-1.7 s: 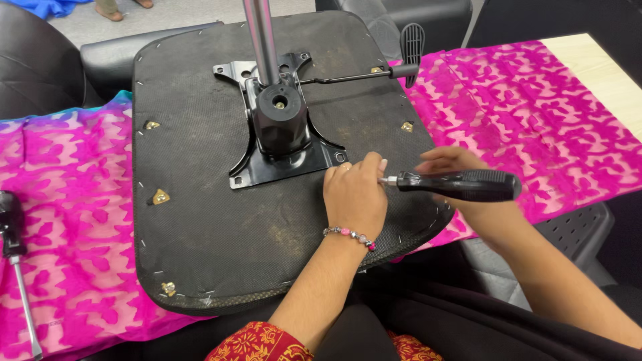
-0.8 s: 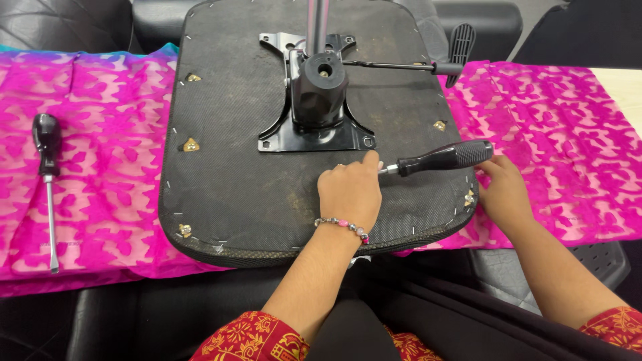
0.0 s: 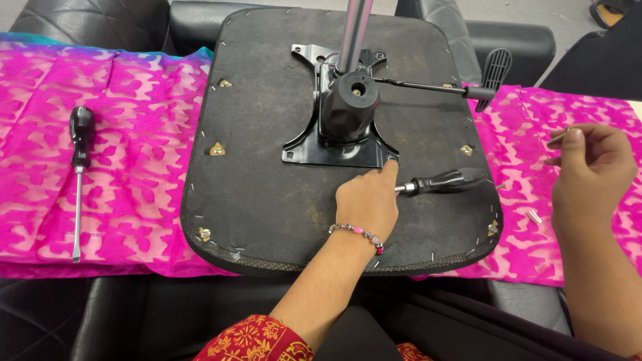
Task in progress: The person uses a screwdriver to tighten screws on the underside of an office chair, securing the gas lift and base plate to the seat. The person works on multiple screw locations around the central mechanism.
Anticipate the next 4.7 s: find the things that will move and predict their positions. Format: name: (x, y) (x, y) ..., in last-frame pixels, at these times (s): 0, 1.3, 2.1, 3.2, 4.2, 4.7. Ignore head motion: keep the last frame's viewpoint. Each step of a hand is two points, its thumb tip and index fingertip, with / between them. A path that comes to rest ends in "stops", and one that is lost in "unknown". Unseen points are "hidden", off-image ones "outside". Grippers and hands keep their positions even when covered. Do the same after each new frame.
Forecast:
black-handled Phillips screwdriver: (425, 186) (360, 180) stops
small metal screw: (556, 140) hidden hidden hidden hidden (390, 128)
left hand: (393, 191)/(388, 174) (300, 142)/(277, 123) (311, 166)/(282, 130) (308, 167)/(293, 137) (307, 163)/(291, 127) (306, 162)/(293, 133)
right hand: (573, 135)/(572, 137) (379, 118)/(371, 122) (341, 149)/(361, 112) (350, 155)/(369, 97) (357, 153)/(377, 118) (367, 148)/(382, 133)

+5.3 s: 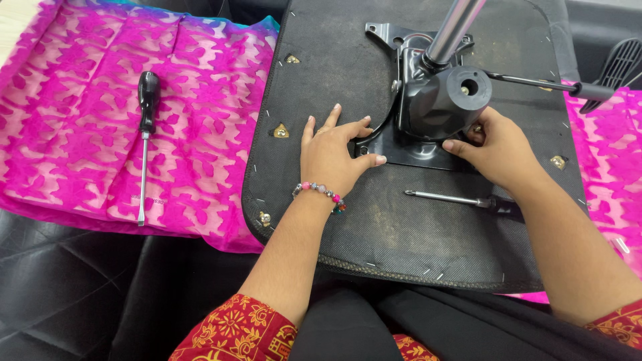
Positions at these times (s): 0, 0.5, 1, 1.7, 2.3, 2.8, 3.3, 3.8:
small metal screw: (476, 128) hidden hidden (363, 155) (368, 146) (374, 145) (363, 148) (366, 143)
left hand: (383, 160)/(370, 127) (382, 160)/(369, 121) (370, 163)/(364, 133) (359, 153)/(361, 137) (360, 155)/(360, 143) (362, 158)/(363, 140) (365, 158)/(362, 140) (367, 157)/(361, 146)
right hand: (447, 150)/(469, 136) (472, 155)/(488, 149) (386, 157)/(379, 162) (364, 140)/(356, 140) (372, 143)/(376, 131) (381, 141)/(384, 139) (369, 148)/(371, 142) (361, 150)/(380, 144)

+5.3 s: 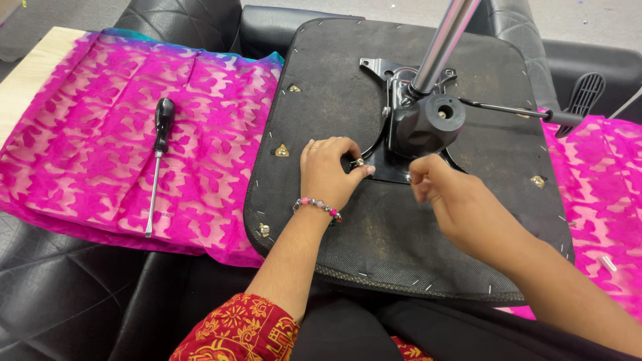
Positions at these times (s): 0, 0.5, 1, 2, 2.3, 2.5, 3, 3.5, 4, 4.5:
black-handled Phillips screwdriver: hidden (434, 199) (377, 199) (372, 121) (379, 98) (382, 95) (391, 93) (389, 95) (376, 101) (372, 102)
left hand: (371, 168)/(356, 161) (371, 168)/(356, 163) (371, 168)/(357, 165) (365, 165)/(361, 161) (367, 166)/(358, 164) (368, 168)/(362, 162) (363, 165)/(359, 164) (366, 167)/(359, 161) (361, 165)/(357, 163) (359, 162)/(355, 154)
right hand: (429, 188)/(418, 179) (430, 148)/(391, 133) (435, 138)/(428, 122) (365, 190)/(368, 185) (369, 155)/(366, 147) (363, 150)/(367, 140) (356, 146)/(366, 144) (356, 143)/(365, 142) (353, 146)/(363, 144) (347, 148)/(363, 146)

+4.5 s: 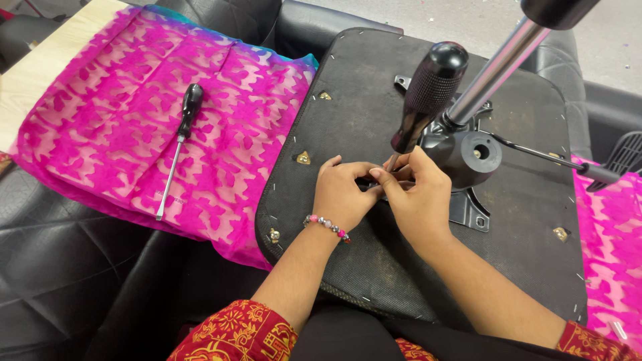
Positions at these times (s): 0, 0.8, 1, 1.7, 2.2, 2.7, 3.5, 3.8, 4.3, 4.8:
black-handled Phillips screwdriver: (411, 128) (429, 130) (412, 124) (435, 136) (419, 131) (423, 131) (431, 153) (436, 135) (423, 134) (422, 142)
left hand: (386, 185)/(383, 175) (381, 181)/(379, 178) (387, 184)/(381, 179) (387, 187)/(382, 183) stops
right hand: (377, 170)/(394, 171) (389, 168)/(386, 158) (393, 168)/(387, 165) (389, 165)/(389, 156) (386, 166)/(394, 164) (394, 167)/(389, 161) (388, 172)/(387, 160) (400, 166)/(390, 160) (385, 164)/(398, 161) (392, 173)/(383, 169)

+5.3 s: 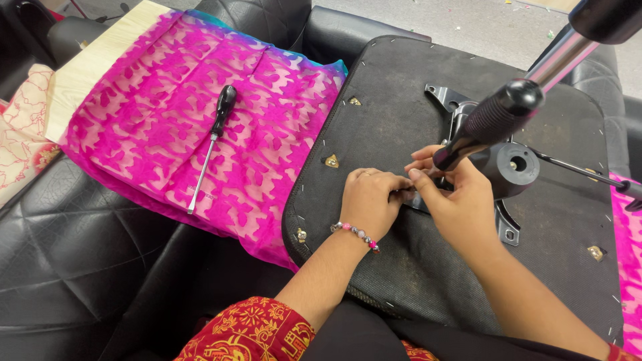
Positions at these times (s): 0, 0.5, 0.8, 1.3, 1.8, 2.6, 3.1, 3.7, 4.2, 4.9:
black-handled Phillips screwdriver: (457, 148) (450, 140) (449, 152) (453, 160) (452, 142) (449, 140) (446, 145) (435, 147) (450, 139) (440, 140)
right hand: (412, 174)/(415, 165) (414, 176)/(418, 172) (408, 175)/(419, 176) (415, 182)/(408, 178) (410, 171)/(419, 168) (416, 172)/(423, 166) (417, 174)/(409, 167) (407, 175)/(423, 173) (416, 171)/(424, 164) (418, 171)/(419, 161)

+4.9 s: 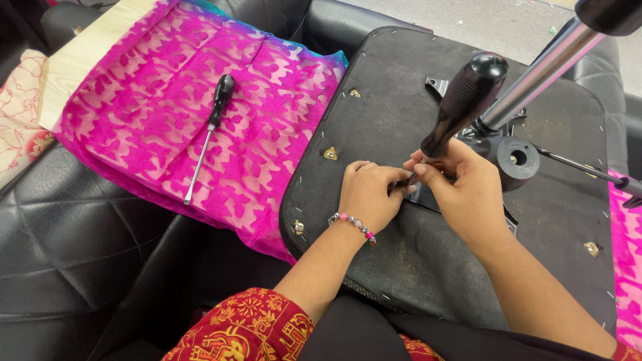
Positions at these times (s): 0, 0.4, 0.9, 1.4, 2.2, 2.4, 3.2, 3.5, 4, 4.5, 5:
black-handled Phillips screwdriver: (441, 134) (449, 140) (450, 142) (439, 134) (452, 133) (449, 134) (442, 130) (439, 141) (454, 141) (445, 148) (439, 142)
right hand: (419, 166)/(420, 155) (412, 167)/(417, 159) (414, 168)/(427, 165) (418, 170)/(414, 163) (425, 165)/(416, 158) (418, 167)/(421, 160) (420, 162)/(419, 155) (412, 168)/(417, 157) (417, 167)/(428, 164) (411, 172)/(407, 167) (407, 169)/(423, 173)

